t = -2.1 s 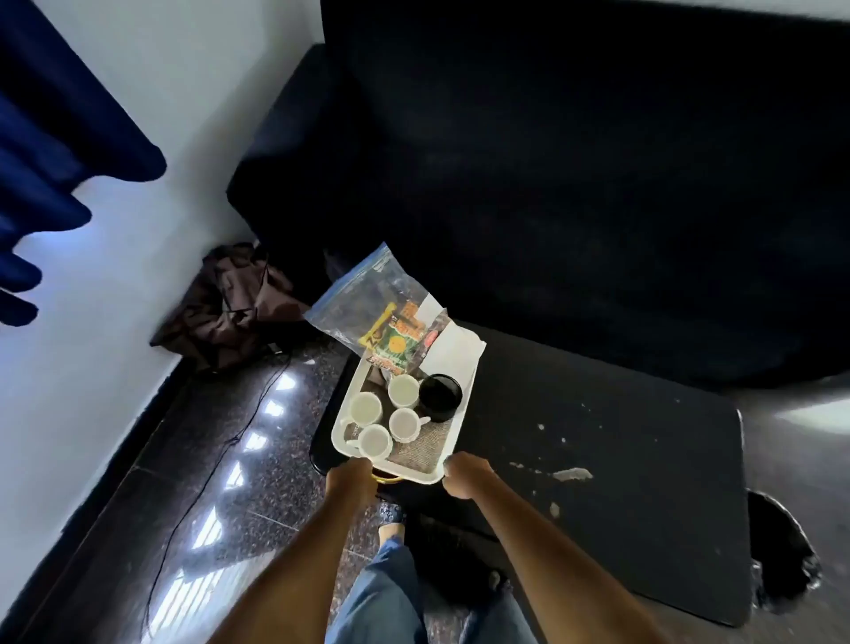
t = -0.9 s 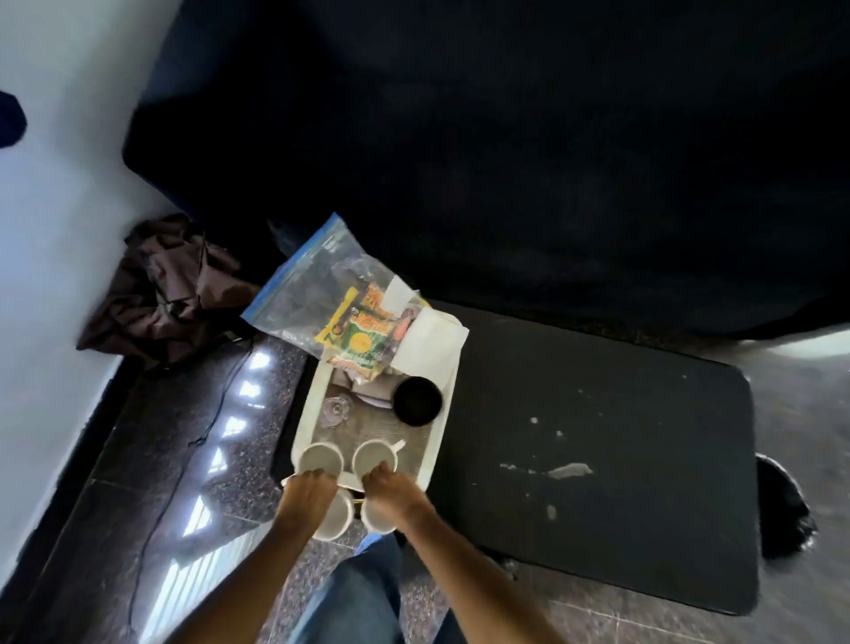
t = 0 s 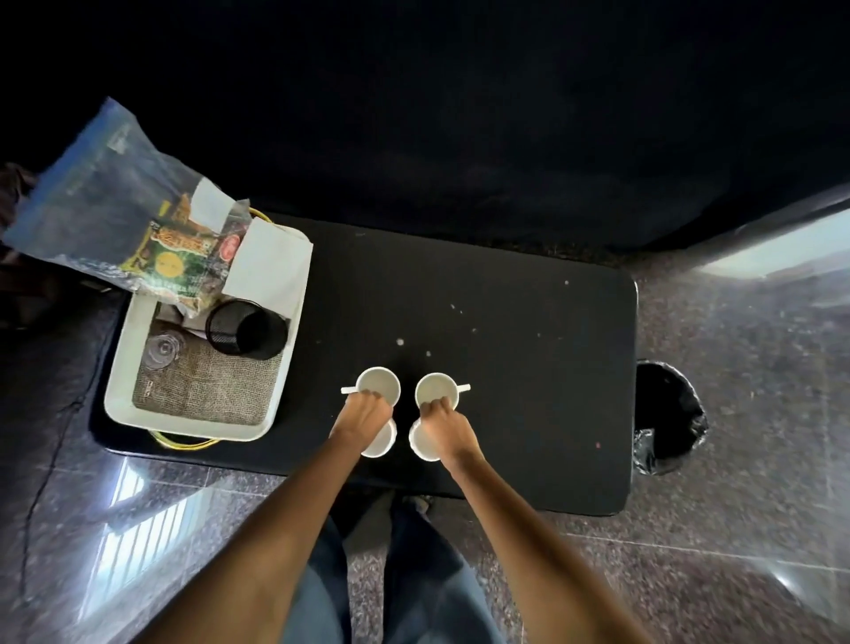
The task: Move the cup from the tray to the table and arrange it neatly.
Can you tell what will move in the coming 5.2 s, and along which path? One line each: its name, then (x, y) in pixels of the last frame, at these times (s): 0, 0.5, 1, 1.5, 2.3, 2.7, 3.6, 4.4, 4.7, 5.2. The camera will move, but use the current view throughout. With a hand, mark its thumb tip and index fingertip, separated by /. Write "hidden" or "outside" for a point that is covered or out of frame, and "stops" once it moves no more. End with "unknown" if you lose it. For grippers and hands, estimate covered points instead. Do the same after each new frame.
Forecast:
white mug: (379, 386) (380, 386) (375, 388) (375, 388) (401, 375) (399, 371) (389, 378) (383, 381) stops
left hand: (359, 410)/(367, 413) (364, 406)/(369, 390) (277, 414)/(265, 393) (369, 405)/(353, 360) (388, 393)/(418, 344) (400, 394)/(398, 343) (390, 398)/(392, 344) (360, 449)/(393, 410) (397, 468)/(371, 428) (376, 464)/(392, 416)
right hand: (437, 420)/(432, 406) (435, 431)/(433, 407) (368, 401)/(365, 378) (404, 414)/(429, 373) (450, 403)/(451, 350) (432, 395)/(460, 356) (426, 407)/(451, 355) (432, 473)/(426, 425) (424, 467)/(439, 423) (424, 475)/(435, 432)

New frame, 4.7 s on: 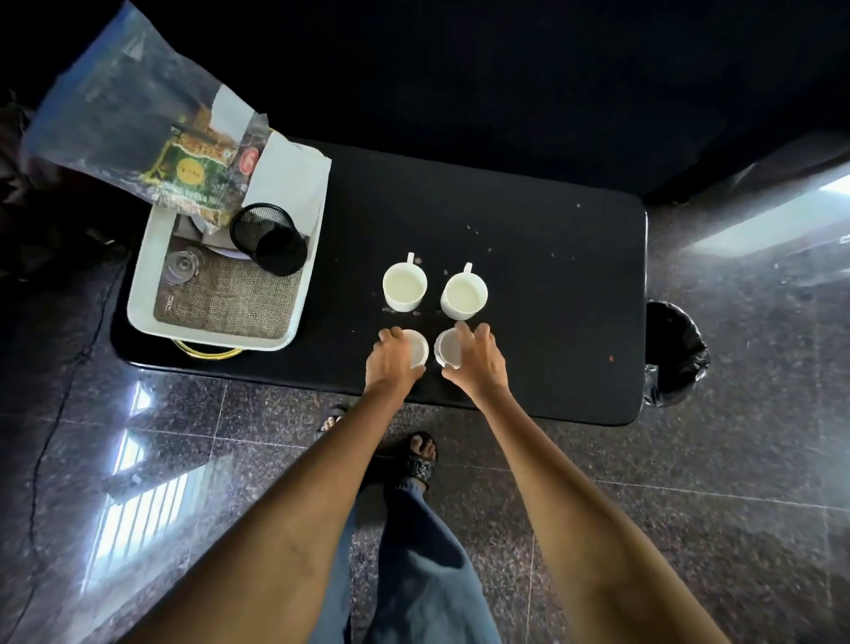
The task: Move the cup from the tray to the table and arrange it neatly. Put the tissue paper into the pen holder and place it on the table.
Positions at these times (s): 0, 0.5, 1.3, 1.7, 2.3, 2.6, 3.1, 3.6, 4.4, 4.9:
white mug: (405, 285) (405, 285) (405, 285) (405, 285) (407, 294) (401, 302) (391, 305) stops
white mug: (465, 295) (465, 295) (465, 295) (465, 295) (461, 305) (465, 316) stops
white ribbed cup: (412, 349) (411, 349) (390, 361) (387, 362) (387, 362) (387, 362) (388, 360) (387, 362) stops
white ribbed cup: (452, 348) (451, 358) (450, 373) (453, 372) (453, 372) (453, 372) (451, 372) (458, 378) (466, 380) (466, 380)
left hand: (420, 370)/(394, 334) (401, 365)/(415, 320) (381, 382)/(392, 337) (406, 336)/(384, 275) (411, 312)/(406, 265) (407, 319)/(401, 272) (405, 381)/(377, 334) (397, 382)/(375, 339) (375, 357)/(338, 320) (248, 315)/(217, 283)
right hand: (447, 369)/(460, 329) (447, 378)/(457, 338) (443, 392)/(457, 352) (448, 327)/(485, 301) (447, 323)/(475, 292) (452, 336)/(479, 301) (431, 383)/(471, 355) (442, 391)/(475, 362) (400, 360)/(431, 330) (288, 274)/(312, 250)

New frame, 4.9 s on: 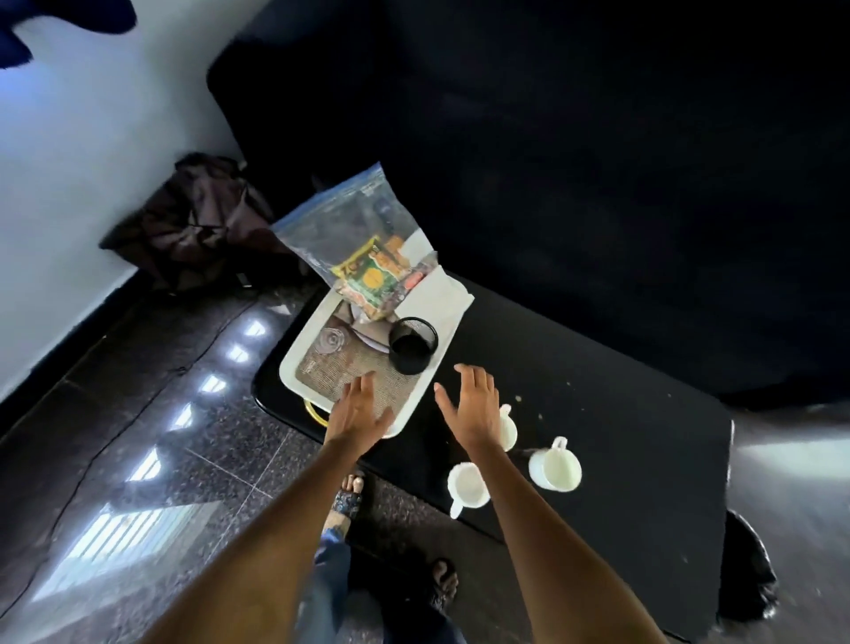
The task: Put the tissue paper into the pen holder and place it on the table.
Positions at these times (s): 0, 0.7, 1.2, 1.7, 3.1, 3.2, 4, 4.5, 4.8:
black mesh pen holder: (412, 345) (416, 343) (418, 333) (579, 417) hidden hidden (679, 574) (679, 574) (670, 567)
white tissue paper: (437, 301) (434, 301) (443, 300) (622, 438) (730, 606) (719, 599) (743, 571) (709, 560) (701, 558)
left hand: (391, 407)/(373, 372) (412, 366)/(410, 313) (422, 356)/(403, 308) (586, 449)/(559, 381) (712, 579)/(705, 570) (695, 571)/(691, 563) (703, 540)/(718, 542) (654, 578)/(633, 508) (663, 546)/(651, 525)
right hand: (438, 387)/(458, 372) (437, 304)/(451, 296) (460, 305)/(466, 305) (656, 440)/(656, 430) (776, 588)/(764, 587) (751, 584)/(747, 581) (769, 596)/(776, 597) (740, 566)/(760, 557) (743, 568)/(725, 555)

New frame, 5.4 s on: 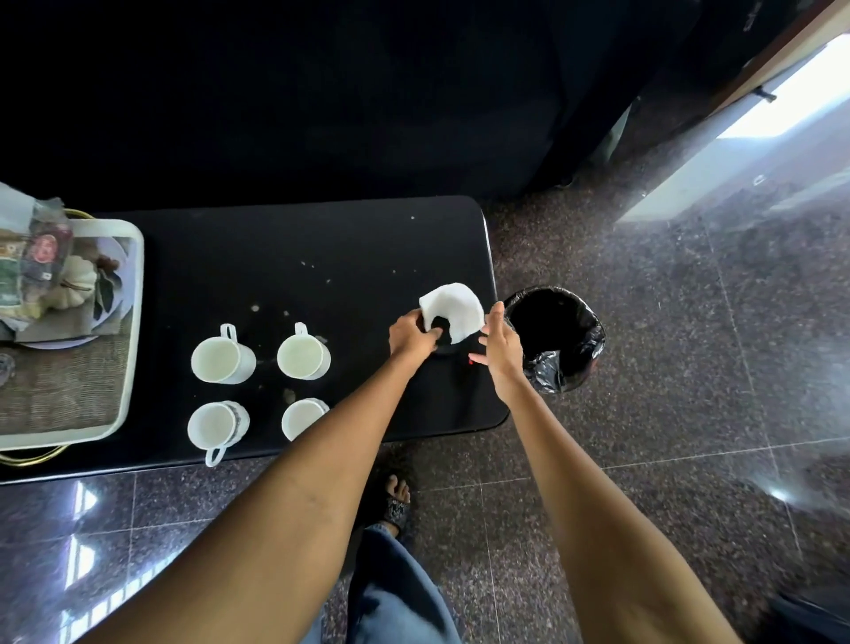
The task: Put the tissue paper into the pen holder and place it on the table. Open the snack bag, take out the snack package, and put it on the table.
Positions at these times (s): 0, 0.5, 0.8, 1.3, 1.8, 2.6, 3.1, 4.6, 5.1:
black mesh pen holder: (444, 335) (447, 316) stops
white tissue paper: (453, 309) (466, 297) stops
clear zip bag with blue seal: (29, 252) (29, 252) (29, 252) (29, 252) (48, 241) (137, 254) (99, 297) (93, 322) (94, 323)
green and yellow snack packets: outside outside outside outside outside (44, 298) outside outside outside
left hand: (437, 332)/(427, 316) (427, 340)/(410, 322) (319, 356)/(322, 340) outside outside outside outside outside outside
right hand: (496, 304)/(475, 321) (487, 336)/(485, 352) (350, 352)/(363, 351) outside/(8, 287) outside outside outside outside outside

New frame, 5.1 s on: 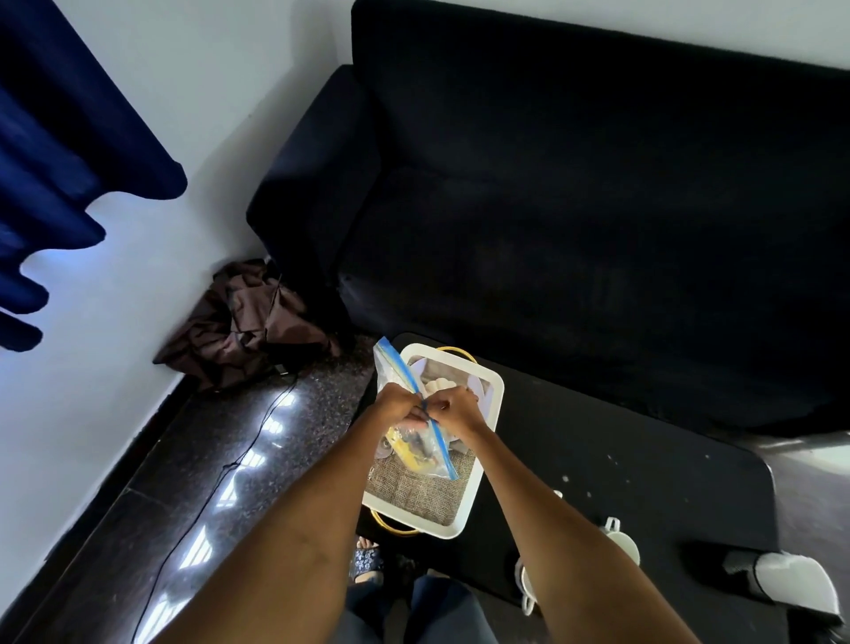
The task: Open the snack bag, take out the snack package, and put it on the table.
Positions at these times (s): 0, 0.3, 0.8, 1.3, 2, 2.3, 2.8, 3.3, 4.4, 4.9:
clear zip bag with blue seal: (416, 417) (400, 425) (394, 429) (396, 427) (393, 428) (400, 427) (406, 422) (403, 432) (413, 422) (444, 414)
green and yellow snack packets: (408, 450) (396, 456) (393, 460) (395, 458) (392, 457) (395, 455) (402, 450) (392, 447) (422, 425) (445, 420)
brown and orange snack packet: hidden hidden hidden hidden hidden hidden hidden hidden (401, 415) (415, 440)
left hand: (422, 405)/(428, 416) (405, 415)/(407, 425) (396, 423)/(395, 428) (399, 416)/(398, 425) (402, 410)/(388, 414) (401, 418)/(394, 421) (384, 413)/(387, 425) (380, 381)/(365, 375) (365, 441)/(363, 448) unknown
right hand: (428, 410)/(424, 407) (414, 413)/(412, 414) (407, 419)/(405, 420) (407, 415)/(411, 415) (398, 412)/(405, 420) (405, 409)/(400, 420) (428, 400)/(421, 411) (396, 387)/(391, 387) (472, 409)/(482, 395) (461, 365)/(440, 365)

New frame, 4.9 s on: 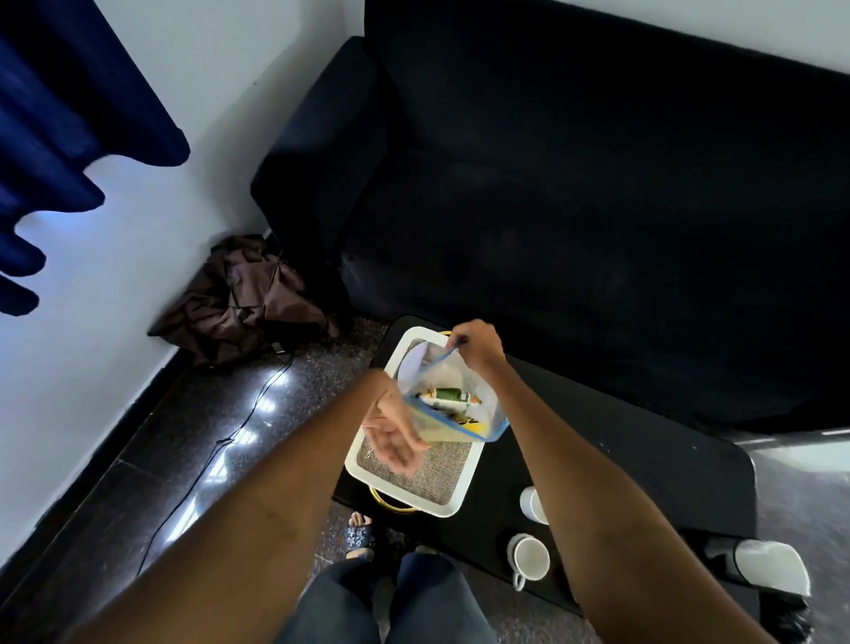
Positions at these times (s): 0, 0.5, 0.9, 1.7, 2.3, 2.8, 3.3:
clear zip bag with blue seal: (452, 396) (473, 462) (478, 473) (467, 464) (472, 439) (473, 427) (461, 385)
green and yellow snack packets: (452, 401) (456, 413) (465, 418) (468, 424) (470, 405) (472, 388) (538, 401)
brown and orange snack packet: (420, 420) (433, 445) (439, 449) (440, 458) (442, 450) (452, 447) (444, 396)
right hand: (469, 348)/(448, 348) (493, 434)/(493, 433) (536, 494)/(534, 492) unknown

